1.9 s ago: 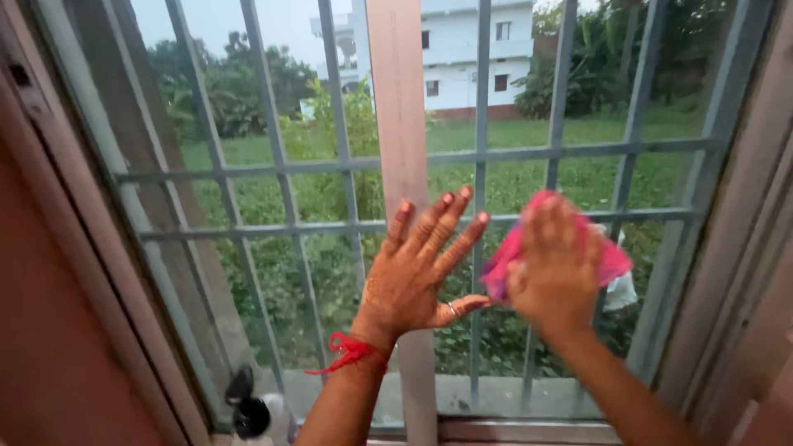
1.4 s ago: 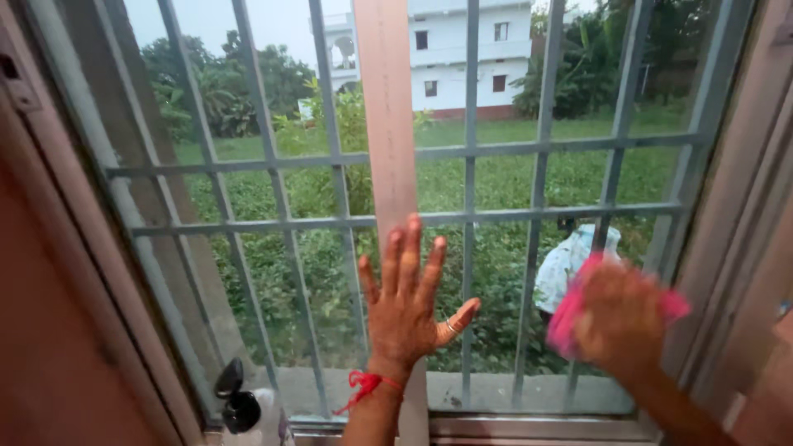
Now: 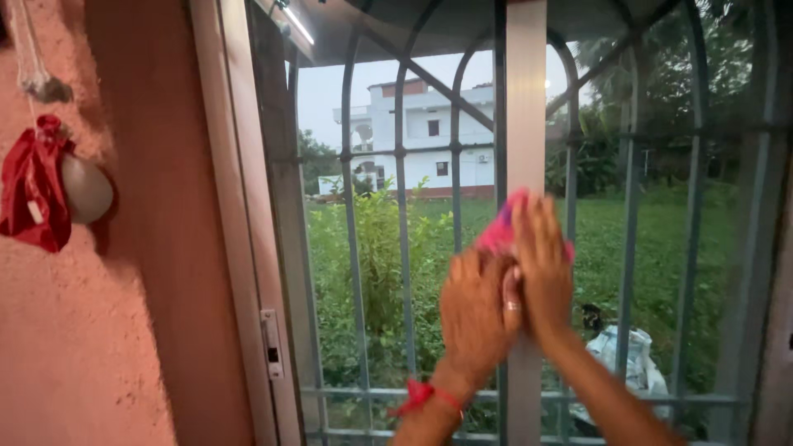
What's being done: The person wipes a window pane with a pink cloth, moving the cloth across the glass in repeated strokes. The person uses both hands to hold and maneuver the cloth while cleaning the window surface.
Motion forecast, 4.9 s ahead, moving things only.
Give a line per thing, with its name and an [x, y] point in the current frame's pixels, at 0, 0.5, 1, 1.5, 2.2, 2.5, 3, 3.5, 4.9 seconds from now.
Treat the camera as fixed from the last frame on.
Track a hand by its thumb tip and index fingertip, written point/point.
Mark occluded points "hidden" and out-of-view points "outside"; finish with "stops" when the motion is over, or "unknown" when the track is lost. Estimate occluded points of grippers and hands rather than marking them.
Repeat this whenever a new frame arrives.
pink cloth: [520, 238] [520, 198] [519, 165] [518, 156] [512, 289] [516, 305] [512, 419] outside outside
left hand: [516, 288]/[506, 269] [508, 250]/[488, 215] [516, 205]/[497, 163] [514, 181]/[496, 145] [509, 308]/[491, 275] [509, 332]/[492, 306] [505, 441]/[494, 406] outside outside
right hand: [520, 249]/[521, 204] [503, 223]/[509, 173] [525, 190]/[543, 148] [525, 169]/[539, 147] [514, 305]/[521, 284] [523, 321]/[541, 305] [517, 424]/[525, 411] outside outside

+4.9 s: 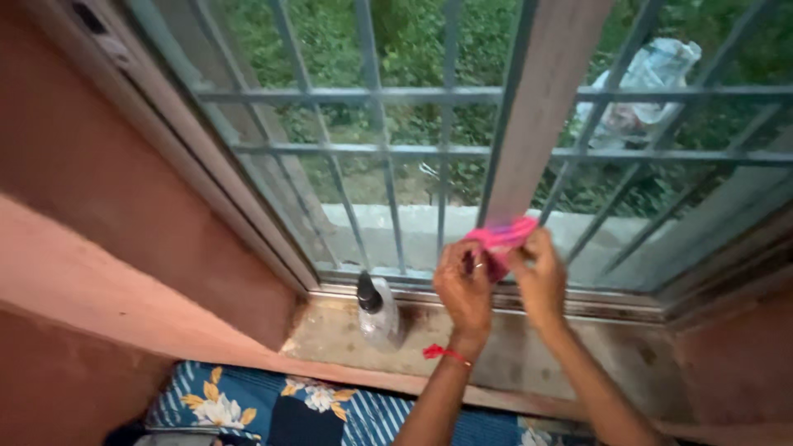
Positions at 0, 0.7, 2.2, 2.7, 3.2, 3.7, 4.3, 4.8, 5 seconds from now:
pink cloth: [498, 244] [543, 167] outside hidden hidden hidden hidden hidden hidden
left hand: [476, 256]/[478, 249] [508, 205]/[509, 191] outside unknown
right hand: [503, 251]/[513, 238] [554, 188]/[556, 180] outside unknown

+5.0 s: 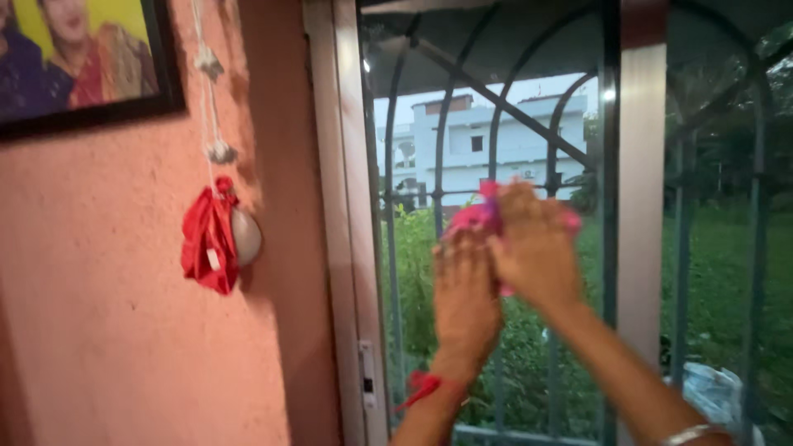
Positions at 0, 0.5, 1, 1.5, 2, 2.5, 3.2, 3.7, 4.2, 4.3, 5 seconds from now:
pink cloth: [508, 223] [452, 184] [558, 115] [518, 89] [520, 115] [479, 229] [568, 260] [583, 249] [575, 402] [556, 318] [491, 346]
left hand: [490, 277]/[474, 225] [456, 239]/[424, 196] [541, 180]/[527, 122] [423, 198]/[411, 159] [421, 197]/[390, 164] [467, 247]/[412, 190] [496, 297]/[449, 223] [477, 334]/[440, 247] [424, 373]/[374, 306] [417, 385]/[366, 313] [430, 423]/[404, 322]
right hand: [484, 231]/[503, 178] [432, 202]/[438, 147] [536, 144]/[559, 92] [462, 130]/[490, 72] [475, 139]/[484, 72] [444, 262]/[437, 200] [525, 273]/[565, 224] [540, 285]/[549, 224] [527, 399]/[569, 353] [504, 328]/[551, 288] [454, 371]/[477, 322]

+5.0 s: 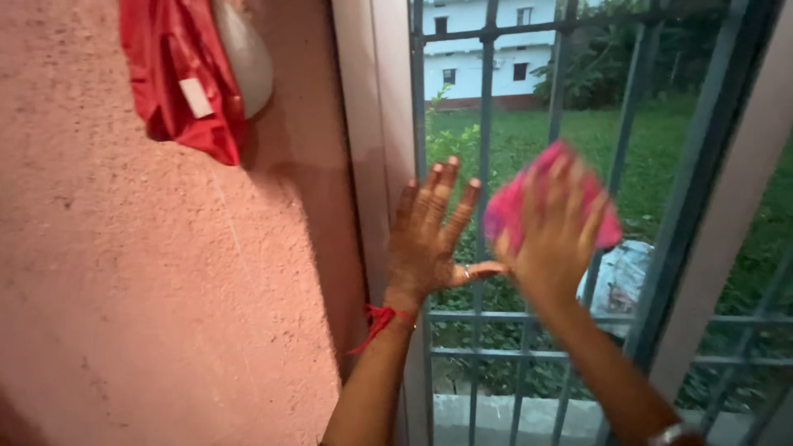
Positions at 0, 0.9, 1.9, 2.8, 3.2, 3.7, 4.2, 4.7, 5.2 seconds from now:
pink cloth: [551, 204] [567, 304] [561, 278] [533, 356] [562, 263] [578, 218] [500, 282] [454, 327] [522, 269]
left hand: [506, 277]/[477, 181] [519, 270]/[515, 214] [494, 294]/[482, 233] [508, 300]/[495, 231] [507, 295]/[496, 231] [513, 294]/[509, 239] [453, 317]/[416, 247] [440, 348]/[395, 278] [451, 350]/[432, 269]
right hand: [506, 234]/[538, 181] [521, 311]/[560, 267] [517, 294]/[568, 264] [493, 355]/[524, 316] [522, 278]/[573, 246] [537, 231]/[590, 194] [467, 308]/[478, 259] [413, 365]/[414, 324] [482, 302]/[498, 258]

